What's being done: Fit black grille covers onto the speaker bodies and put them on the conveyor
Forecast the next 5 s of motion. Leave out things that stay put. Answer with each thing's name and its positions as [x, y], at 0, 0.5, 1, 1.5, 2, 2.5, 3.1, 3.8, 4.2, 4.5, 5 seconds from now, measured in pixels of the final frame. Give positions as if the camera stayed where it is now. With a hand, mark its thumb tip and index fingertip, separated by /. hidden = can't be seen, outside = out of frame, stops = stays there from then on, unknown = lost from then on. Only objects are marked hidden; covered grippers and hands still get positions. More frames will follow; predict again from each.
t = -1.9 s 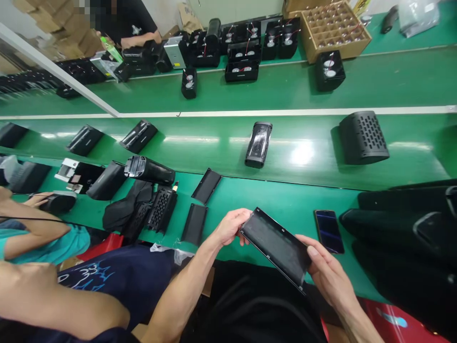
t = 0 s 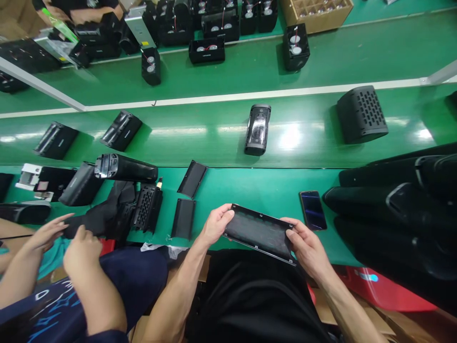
black curved grille cover: [260, 233] [259, 233] [258, 233] [257, 232] [256, 231] [256, 231] [255, 227] [253, 224] [252, 222] [255, 215] [242, 204]
left hand: [235, 211]/[238, 213] [236, 211]/[240, 210] [236, 210]/[238, 210] [235, 210]/[237, 207] [234, 211]/[237, 204] [233, 210]/[237, 203] [231, 211]/[236, 199] [233, 215]/[232, 197] [237, 217]/[233, 196] [227, 198]/[226, 191] [218, 197]/[251, 197]
right hand: [286, 227]/[280, 220] [285, 228]/[280, 220] [284, 228]/[278, 221] [283, 230]/[278, 222] [280, 233]/[277, 221] [278, 234]/[278, 221] [281, 230]/[276, 221] [272, 232]/[272, 221] [276, 227]/[272, 221] [279, 220]/[273, 218] [269, 214]/[265, 211]

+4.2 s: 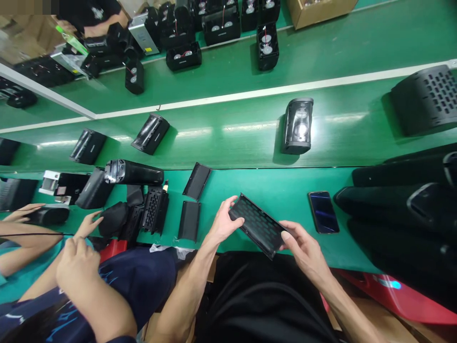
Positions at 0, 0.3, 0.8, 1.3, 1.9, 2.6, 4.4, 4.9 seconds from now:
black curved grille cover: [258, 225] [260, 218] [247, 207] [228, 207] [228, 202] [234, 227] [272, 266] [273, 255]
black speaker body: [298, 126] [298, 126] [298, 126] [303, 125] [272, 149] [239, 235] [267, 260] [268, 255]
left hand: [242, 219]/[237, 198] [231, 201]/[231, 193] [222, 200]/[256, 199] [205, 200]/[236, 194] [204, 196]/[234, 186] [217, 212]/[254, 200] [249, 238]/[249, 217] unknown
right hand: [283, 231]/[278, 224] [286, 224]/[280, 221] [275, 217]/[271, 214] [311, 122]/[316, 121] [280, 149]/[280, 146] [252, 228]/[269, 187] [305, 262]/[303, 244] [292, 247]/[294, 240]

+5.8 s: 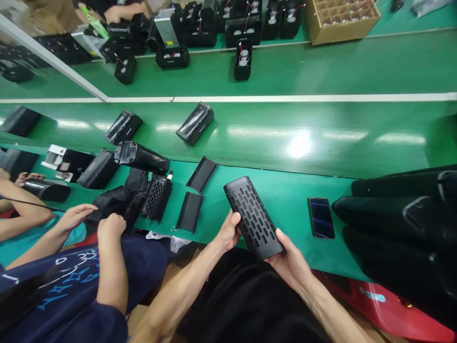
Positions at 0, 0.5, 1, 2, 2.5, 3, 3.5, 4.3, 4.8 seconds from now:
black curved grille cover: [253, 218] [262, 213] [278, 245] [278, 252] [277, 244] [269, 248] [270, 233] [240, 224] [328, 126]
black speaker body: [253, 218] [262, 213] [279, 235] [278, 238] [277, 233] [269, 237] [271, 222] [250, 215] [321, 130]
left hand: [239, 214]/[246, 208] [236, 210]/[245, 209] [243, 239]/[243, 221] [248, 255]/[241, 225] [248, 247]/[241, 221] [246, 228]/[243, 222] [250, 229]/[244, 209] [244, 209]/[248, 195] [197, 169]/[196, 169]
right hand: [276, 227]/[264, 229] [275, 229]/[267, 234] [295, 247]/[293, 229] [298, 267]/[300, 242] [296, 260]/[298, 236] [286, 239]/[287, 234] [286, 235]/[293, 217] [289, 225]/[273, 216] [311, 143]/[335, 137]

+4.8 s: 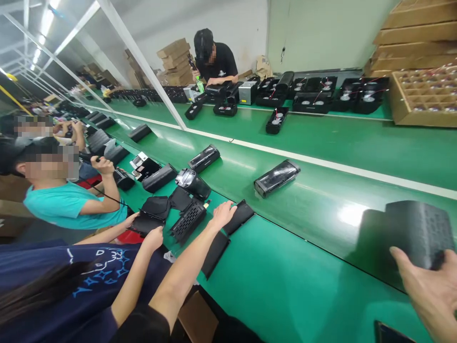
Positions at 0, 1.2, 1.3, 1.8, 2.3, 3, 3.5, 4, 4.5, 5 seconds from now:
black curved grille cover: [433, 234] [455, 249] outside outside stops
black speaker body: [418, 234] [444, 248] outside outside stops
black curved grille cover: [238, 217] [282, 266] [288, 264] [301, 278] [305, 322] outside outside [308, 341] [305, 337] [304, 336]
left hand: [234, 207]/[233, 206] [273, 249]/[267, 252] [276, 251]/[269, 253] [288, 271]/[276, 270] [276, 273]/[272, 279] [272, 299]/[268, 289] [272, 307]/[269, 289] [273, 297]/[271, 287] [269, 290]/[268, 281] [271, 292]/[270, 286]
right hand: [396, 241]/[442, 248] [439, 251]/[416, 246] [441, 266]/[415, 254] [330, 316]/[326, 322] outside outside outside outside outside outside

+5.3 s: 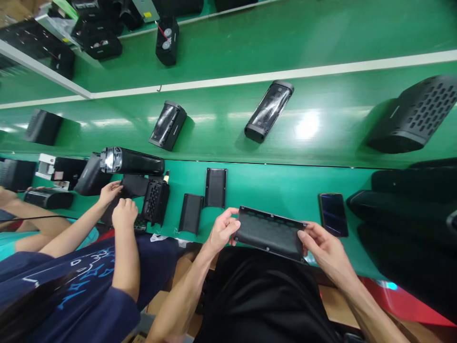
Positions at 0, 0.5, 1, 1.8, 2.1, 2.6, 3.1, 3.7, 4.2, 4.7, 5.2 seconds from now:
black curved grille cover: [271, 234] [269, 233] [239, 192] [211, 211] [230, 211] [237, 231] [245, 231] [242, 237] [256, 217] [253, 217] [269, 235]
black speaker body: [269, 111] [269, 111] [269, 111] [337, 108] [303, 197] [259, 228] [261, 226] [274, 219] [272, 216] [267, 216] [275, 223]
left hand: [240, 221]/[241, 216] [240, 220]/[241, 215] [220, 205]/[245, 187] [181, 205]/[221, 199] [201, 201]/[235, 193] [221, 220]/[259, 200] [230, 218]/[268, 204] [60, 239]/[62, 253] [243, 200]/[275, 197] [243, 202]/[267, 194] [233, 211]/[242, 191]
right hand: [298, 230]/[300, 232] [300, 228]/[299, 232] [275, 191]/[272, 193] [357, 110]/[322, 113] [329, 188]/[284, 174] [255, 225]/[273, 174] [257, 220]/[279, 174] unknown

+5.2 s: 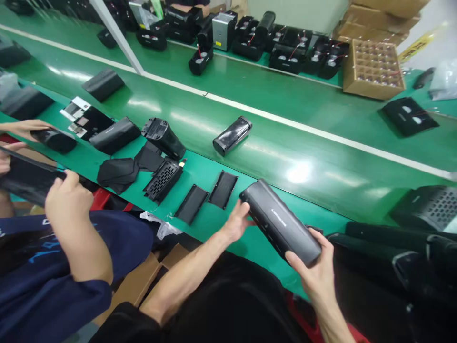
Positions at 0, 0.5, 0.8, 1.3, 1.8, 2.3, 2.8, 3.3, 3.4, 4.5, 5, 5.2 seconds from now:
black curved grille cover: [270, 233] [277, 252] [279, 258] [281, 268] [283, 277] [275, 260] [273, 258] [285, 221] [288, 211] [343, 158] stops
black speaker body: [281, 223] [285, 240] [307, 241] [281, 258] [286, 263] [277, 252] [273, 256] [285, 221] [288, 211] [338, 158] stops
black curved grille cover: [223, 190] [223, 190] [223, 190] [223, 190] [223, 190] [223, 190] [223, 190] [223, 190] [223, 190] [239, 213] [259, 234] [260, 237]
left hand: [249, 203]/[253, 195] [251, 220]/[253, 203] [251, 216]/[260, 213] [252, 254]/[253, 228] [247, 258]/[250, 233] [245, 240]/[247, 228] unknown
right hand: [285, 248]/[307, 229] [303, 259]/[306, 236] [285, 246]/[307, 225] [281, 283]/[284, 241] [293, 288]/[299, 262] [292, 266]/[291, 253] [287, 255]/[283, 257] [294, 231]/[290, 227] [298, 222]/[293, 220] [255, 218]/[256, 222] [282, 236]/[275, 237] [281, 237]/[275, 240]

